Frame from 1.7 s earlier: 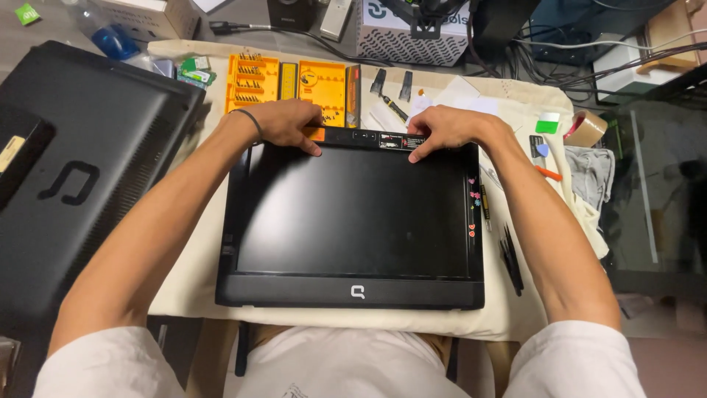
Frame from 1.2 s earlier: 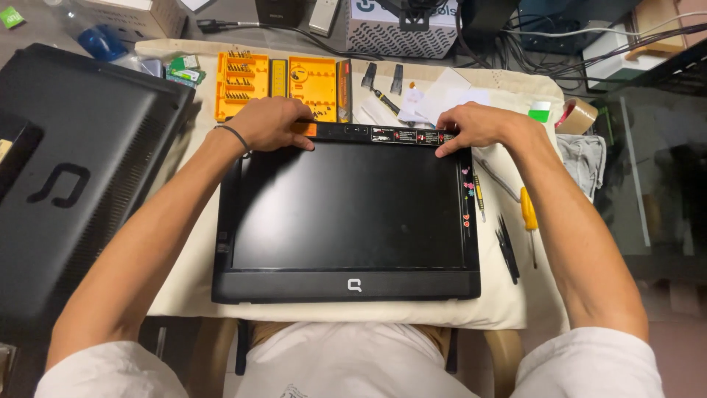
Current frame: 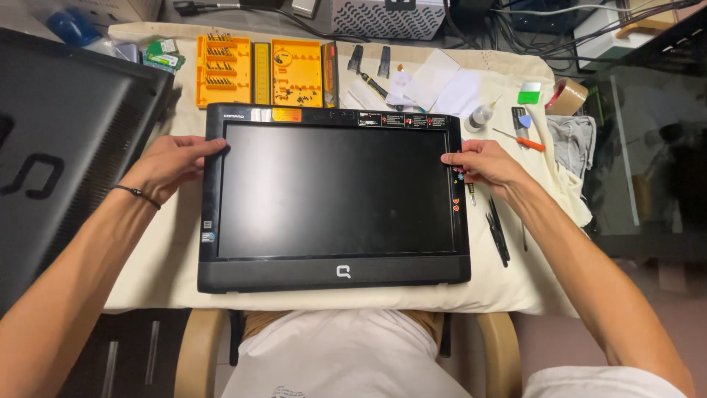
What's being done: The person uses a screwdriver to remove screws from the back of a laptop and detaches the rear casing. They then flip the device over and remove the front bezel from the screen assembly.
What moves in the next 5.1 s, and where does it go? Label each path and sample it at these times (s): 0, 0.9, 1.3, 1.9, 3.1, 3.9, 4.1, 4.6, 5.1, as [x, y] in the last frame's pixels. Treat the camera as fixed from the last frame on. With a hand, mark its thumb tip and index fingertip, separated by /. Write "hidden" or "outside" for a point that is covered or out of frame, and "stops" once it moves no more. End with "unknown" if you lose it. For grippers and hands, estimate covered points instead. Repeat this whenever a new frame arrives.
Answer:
left hand: [223, 143]/[216, 150] [240, 152]/[219, 145] [238, 153]/[219, 147] [235, 148]/[223, 154] [235, 161]/[220, 169] [229, 170]/[202, 164] [229, 168]/[202, 165] [228, 157]/[204, 146] [227, 158]/[205, 150]
right hand: [444, 160]/[457, 162] [442, 159]/[459, 158] [441, 161]/[458, 160] [445, 158]/[456, 158] [446, 165]/[458, 172] [445, 173]/[461, 170] [444, 166]/[461, 160] [439, 141]/[449, 124] [445, 137]/[456, 121]

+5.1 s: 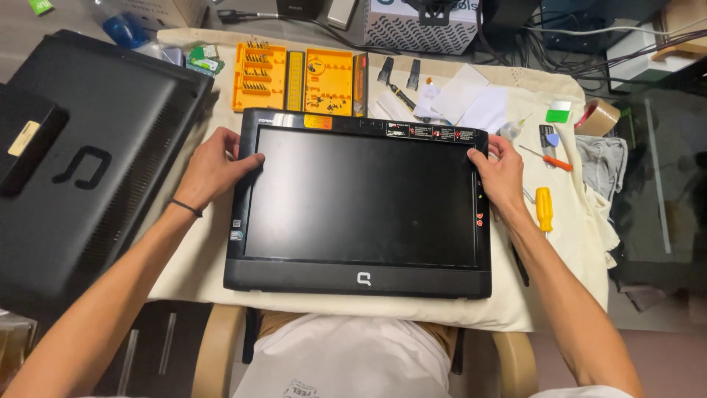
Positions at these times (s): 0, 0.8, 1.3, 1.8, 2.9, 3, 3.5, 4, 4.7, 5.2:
left hand: [259, 160]/[238, 151] [259, 158]/[239, 146] [260, 177]/[239, 168] [259, 178]/[237, 167] [253, 207]/[231, 207] [252, 208]/[231, 207] [257, 219]/[231, 220] [256, 239]/[232, 243] [255, 249]/[231, 243] [252, 249]/[229, 245]
right hand: [472, 152]/[484, 136] [472, 164]/[486, 162] [472, 174]/[487, 175] [474, 174]/[490, 175] [474, 211]/[487, 212] [474, 212]/[489, 213] [475, 227]/[490, 222] [476, 253]/[491, 257] [478, 259]/[500, 262] [477, 271]/[502, 262]

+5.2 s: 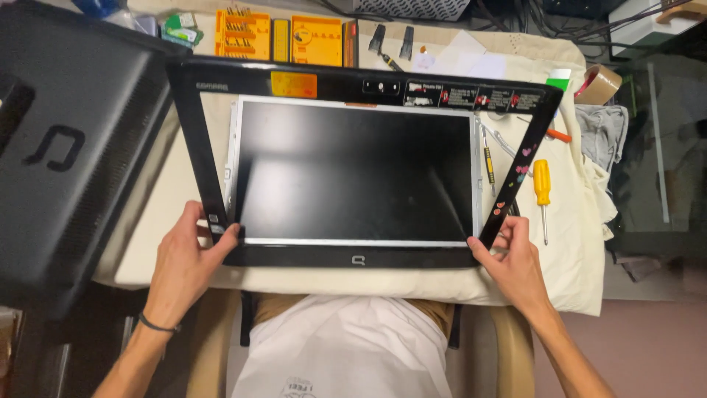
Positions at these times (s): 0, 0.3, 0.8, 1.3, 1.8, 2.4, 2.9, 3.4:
black Compaq front bezel: [360, 172] [358, 184] [328, 171] [133, 125] [51, 117] [21, 105] [100, 104] [242, 71]
left hand: [240, 225]/[216, 222] [235, 234]/[222, 236] [199, 247]/[177, 227] [37, 277]/[1, 269] outside outside [33, 292]/[28, 268] [135, 267]/[101, 219]
right hand: [474, 242]/[500, 233] [473, 248]/[494, 239] [467, 232]/[493, 210] [335, 127]/[340, 82] [265, 79]/[262, 33] [224, 18]/outside [283, 8]/outside [444, 69]/[462, 39]

